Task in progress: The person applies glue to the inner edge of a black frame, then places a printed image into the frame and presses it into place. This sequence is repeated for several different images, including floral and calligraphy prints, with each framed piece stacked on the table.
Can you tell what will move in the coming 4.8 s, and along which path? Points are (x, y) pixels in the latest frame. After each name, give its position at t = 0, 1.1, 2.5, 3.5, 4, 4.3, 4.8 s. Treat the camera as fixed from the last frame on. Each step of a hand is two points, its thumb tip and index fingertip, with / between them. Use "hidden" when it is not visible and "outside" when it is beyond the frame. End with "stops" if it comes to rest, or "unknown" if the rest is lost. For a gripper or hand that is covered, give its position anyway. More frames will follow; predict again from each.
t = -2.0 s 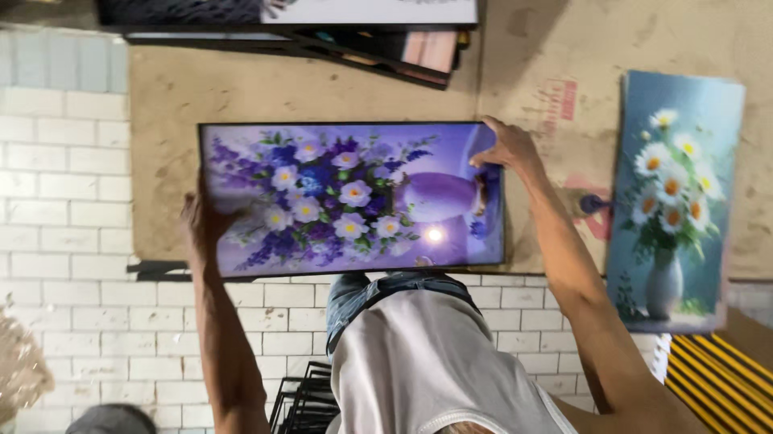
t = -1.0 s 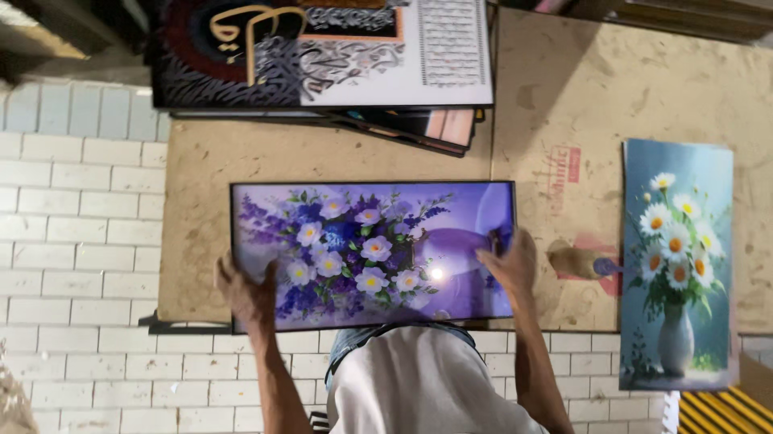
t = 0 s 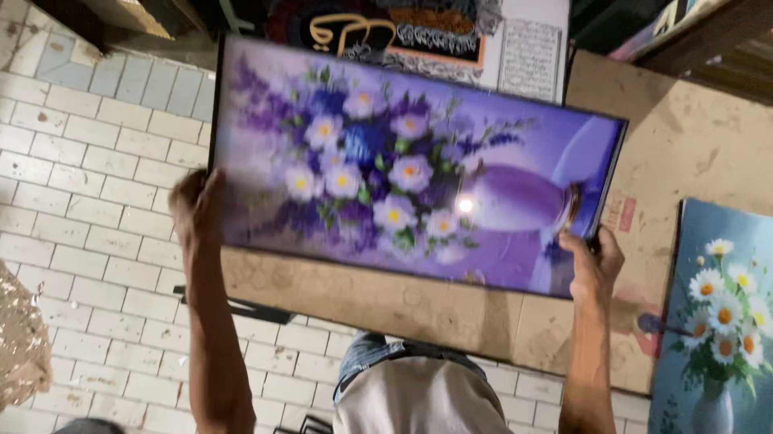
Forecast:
framed purple flower print: (405, 169) (419, 54) (441, 50) stops
glue bottle with purple nozzle: (634, 318) (634, 318) (623, 307) (574, 263) (591, 279) (642, 336) (658, 367)
black rectangular frame: hidden hidden hidden (202, 320) (168, 387) (287, 318) (384, 277)
left hand: (218, 176)/(214, 200) (257, 57)/(256, 24) (259, 355)/(259, 350) (253, 303)/(256, 303) (339, 343)/(275, 332) (472, 359)/(448, 315) (471, 338)/(483, 317)
right hand: (567, 237)/(576, 228) (529, 195)/(547, 201) (647, 317)/(623, 278) (591, 249)/(560, 227) (619, 298)/(585, 265) (670, 357)/(641, 318) (678, 384)/(656, 347)

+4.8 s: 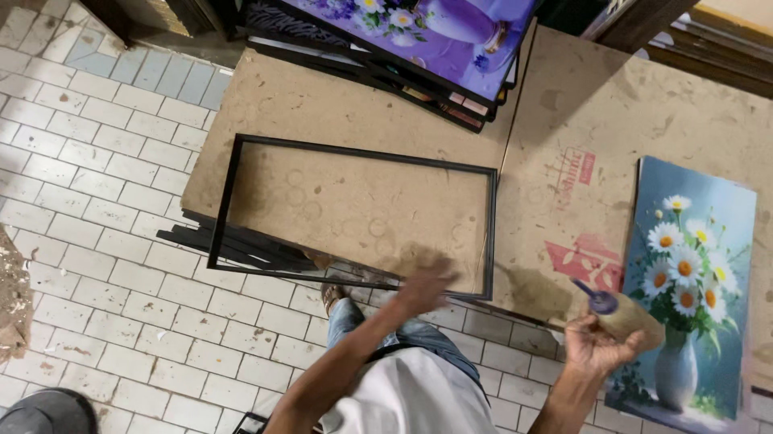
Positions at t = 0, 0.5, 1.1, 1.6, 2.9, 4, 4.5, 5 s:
glue bottle with purple nozzle: (623, 318) (526, 190) (322, 153) (275, 175) (285, 112) (517, 192) (464, 267) (463, 299)
black rectangular frame: (356, 217) (379, 196) (364, 192) stops
left hand: (444, 299)/(457, 277) (373, 266)/(375, 259) (279, 219)/(222, 209) (284, 223)/(232, 211) (286, 233)/(237, 221) (252, 233)/(203, 217) (250, 231)/(201, 217) (255, 226)/(202, 212)
right hand: (642, 331)/(622, 302) (534, 201)/(526, 184) (334, 166)/(337, 162) (285, 188)/(285, 173) (293, 124)/(292, 94) (501, 197)/(520, 177) (450, 279)/(466, 248) (456, 318)/(463, 287)

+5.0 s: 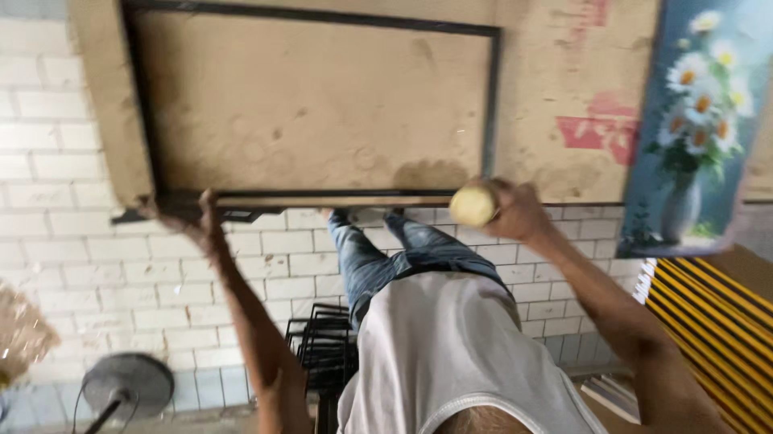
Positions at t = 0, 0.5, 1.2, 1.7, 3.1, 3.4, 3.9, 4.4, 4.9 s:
glue bottle with purple nozzle: (475, 205) (226, 130) (383, 157) (566, 128) (568, 105) stops
white daisy vase print: (694, 121) (694, 121) (694, 121) (694, 121) (635, 122) (633, 127) (636, 129) (639, 134) (644, 137)
left hand: (209, 184)/(135, 190) (246, 185)/(144, 179) (240, 189)/(146, 182) (251, 185)/(168, 205) (551, 244)/(564, 244) (557, 243)/(580, 243) (560, 248)/(583, 244) (564, 247)/(587, 244) (584, 251)/(605, 250)
right hand: (467, 221)/(469, 187) (236, 151)/(230, 128) (382, 173)/(385, 147) (581, 115)/(551, 113) (687, 255)/(693, 252) (675, 255)/(682, 256) (675, 258)/(683, 263) (690, 263)/(686, 265) (678, 263)/(686, 266)

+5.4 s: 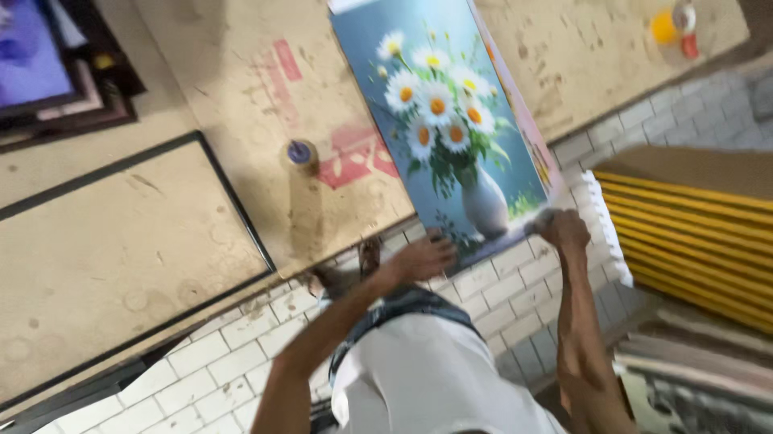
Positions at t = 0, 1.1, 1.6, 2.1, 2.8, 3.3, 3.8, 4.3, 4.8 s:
white daisy vase print: (441, 121) (446, 140) (445, 125) (430, 41) (104, 179) (134, 270) (119, 255) stops
left hand: (441, 271)/(451, 256) (438, 197)/(429, 172) (411, 177)/(365, 151) (414, 171)/(420, 181) (21, 377)/(30, 332) outside outside outside outside
right hand: (528, 224)/(543, 214) (310, 40)/(311, 15) (307, 13)/outside (445, 9)/outside (328, 170)/(323, 148) (290, 193)/(285, 170) (269, 184)/(266, 159) (271, 182)/(267, 155) (271, 178)/(270, 152)

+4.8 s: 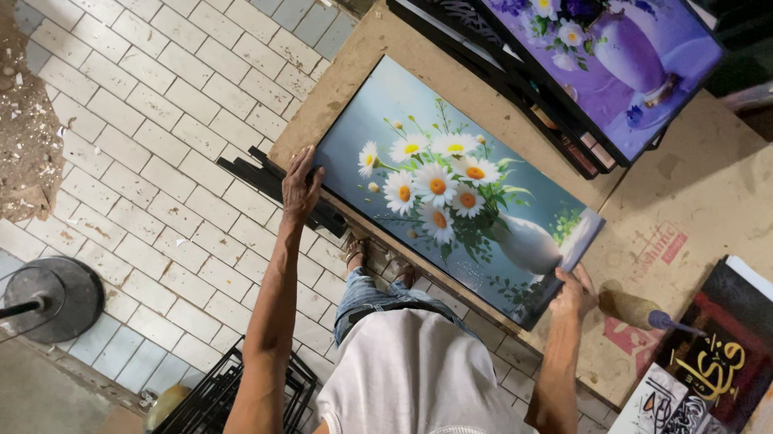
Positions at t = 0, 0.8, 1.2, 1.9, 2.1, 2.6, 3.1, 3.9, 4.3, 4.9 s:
black rectangular frame: (449, 193) (449, 193) (449, 193) (434, 196) (430, 195) (433, 186) (386, 190) (352, 193) (358, 192) (372, 184)
white daisy vase print: (449, 193) (450, 197) (448, 197) (433, 196) (430, 195) (432, 186) (386, 190) (352, 193) (358, 192) (372, 184)
left hand: (323, 167)/(313, 144) (400, 75)/(396, 47) (398, 76)/(391, 59) (360, 108)/(341, 76) (332, 159)/(309, 131) (320, 133)/(303, 116) (411, 357)/(409, 325) (318, 351)/(323, 328) (335, 351)/(337, 333) (363, 340)/(359, 324)
right hand: (558, 270)/(573, 257) (561, 271)/(576, 258) (565, 277)/(573, 266) (555, 277)/(564, 268) (530, 302)/(537, 296) (573, 251)/(596, 242) (521, 283)/(528, 272) (456, 317)/(462, 301) (435, 320)/(437, 314) (404, 322)/(405, 318)

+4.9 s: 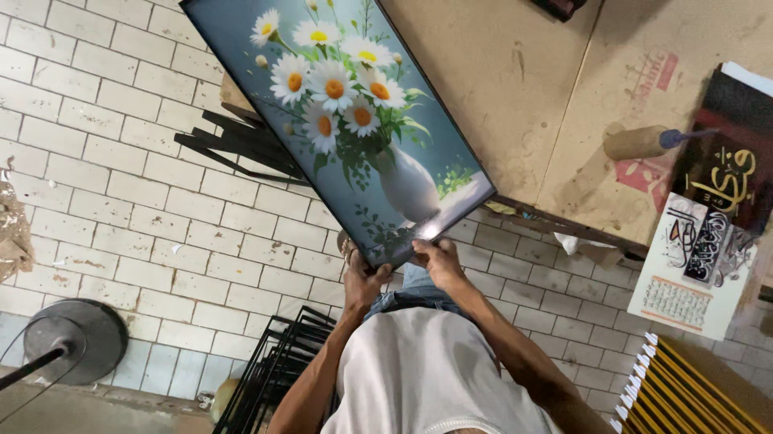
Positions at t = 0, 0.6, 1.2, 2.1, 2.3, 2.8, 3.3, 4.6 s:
black rectangular frame: (344, 108) (415, 63) (415, 86) (407, 102) (403, 107) (405, 111) (407, 112) outside
white daisy vase print: (344, 108) (414, 64) (414, 88) (406, 105) (403, 110) (405, 112) (407, 113) outside
left hand: (386, 266)/(377, 254) (464, 197)/(464, 180) (410, 177)/(419, 163) (360, 30)/outside (317, 92)/(280, 19) (275, 134)/(244, 100) (253, 98)/(246, 118) outside
right hand: (420, 238)/(420, 235) (542, 141)/(564, 125) (477, 61)/(505, 28) (411, 63)/(434, 12) (510, 118)/(529, 67) (512, 170)/(544, 146) (524, 169)/(527, 168) (607, 0)/outside

